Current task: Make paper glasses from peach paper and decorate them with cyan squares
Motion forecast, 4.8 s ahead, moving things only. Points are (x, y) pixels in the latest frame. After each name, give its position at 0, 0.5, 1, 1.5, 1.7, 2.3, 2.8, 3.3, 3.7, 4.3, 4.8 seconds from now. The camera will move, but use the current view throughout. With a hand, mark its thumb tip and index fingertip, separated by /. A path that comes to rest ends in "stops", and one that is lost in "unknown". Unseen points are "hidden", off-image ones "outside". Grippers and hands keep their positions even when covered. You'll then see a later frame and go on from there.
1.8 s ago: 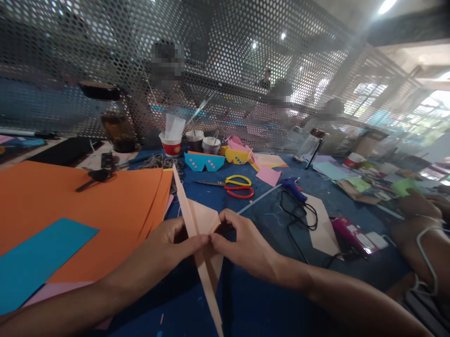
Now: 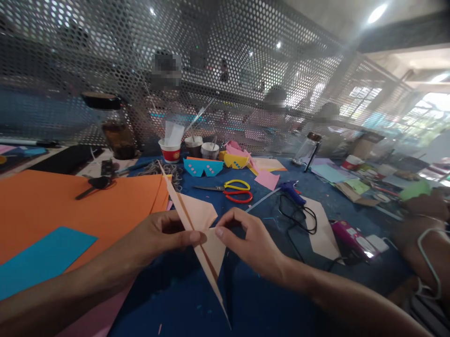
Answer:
peach paper glasses: (203, 234) (182, 238) (193, 212) (202, 204) (200, 207) (197, 210) (202, 193) (193, 205) (195, 219) (203, 246) (201, 243)
right hand: (216, 229)/(217, 232) (224, 212)/(216, 216) (227, 206)/(230, 215) (232, 201)/(233, 208) (230, 203)/(232, 210) (228, 208)/(230, 216) (232, 204)/(229, 206) (216, 232)/(211, 222) (223, 209)/(219, 205) (214, 223)/(217, 230) (225, 213)/(232, 224)

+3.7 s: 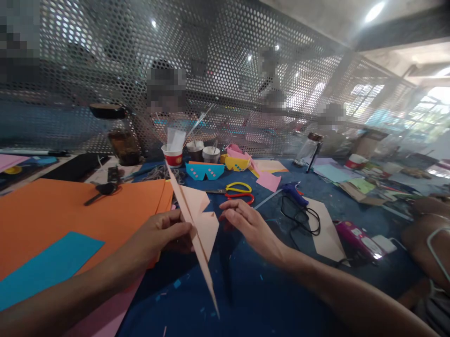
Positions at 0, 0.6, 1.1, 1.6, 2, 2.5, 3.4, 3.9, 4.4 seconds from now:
peach paper glasses: (198, 222) (205, 249) (204, 245) (202, 251) (203, 253) (206, 267) (205, 267) (206, 271) (207, 265)
left hand: (200, 225)/(193, 234) (208, 253)/(195, 253) (201, 238)/(201, 240) unknown
right hand: (224, 212)/(221, 208) (216, 225)/(219, 233) (226, 215)/(233, 226) (208, 251)/(221, 253) (233, 206)/(235, 214) (232, 211)/(234, 220) (228, 217)/(231, 227) (227, 217)/(226, 223) (229, 233)/(230, 236)

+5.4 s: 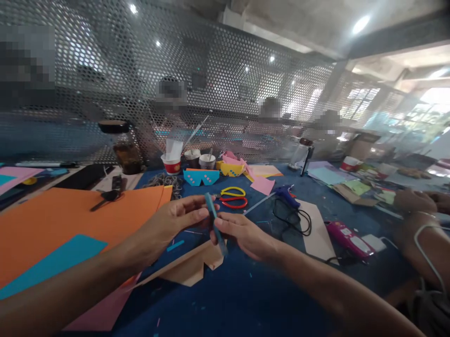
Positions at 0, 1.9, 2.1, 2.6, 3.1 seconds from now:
peach paper glasses: (195, 263) (195, 263) (195, 263) (209, 255) (208, 256)
teal pen: (215, 223) (230, 212) (235, 218) (237, 229) (237, 232)
translucent pen cap: (224, 250) hidden hidden (184, 212) (184, 212)
right hand: (213, 221)/(214, 236) (222, 210)/(213, 198) (233, 204)/(218, 207) (232, 230)/(225, 229) (231, 235)/(224, 230)

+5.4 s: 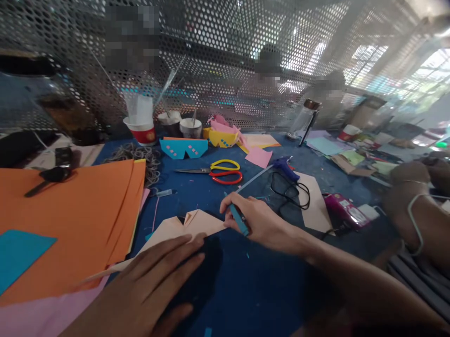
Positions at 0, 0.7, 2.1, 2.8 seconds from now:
teal pen: (238, 217) (250, 222) (245, 235) (253, 223)
left hand: (188, 308)/(205, 269) (198, 299)/(212, 254) (196, 304)/(210, 258) (197, 305)/(210, 258)
right hand: (230, 223)/(223, 214) (229, 219)/(230, 222) (220, 230)/(228, 231) (231, 213)/(239, 222)

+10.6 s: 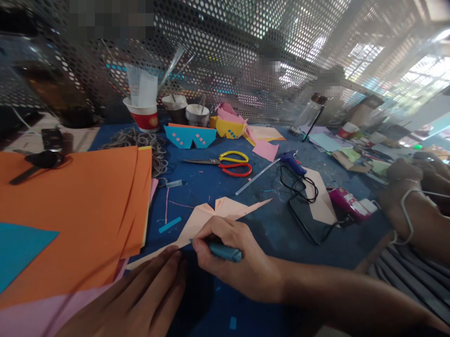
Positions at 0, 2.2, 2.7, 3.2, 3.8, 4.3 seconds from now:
teal pen: (219, 249) (296, 193) (273, 186) (246, 183) (230, 195) (229, 200)
translucent pen cap: (174, 183) (174, 183) (173, 184) (185, 181) (197, 195) (201, 201)
right hand: (196, 246)/(199, 250) (270, 183)/(261, 178) (265, 179)/(251, 179) (248, 178)/(232, 180) (237, 185)/(222, 193) (234, 188)/(220, 198)

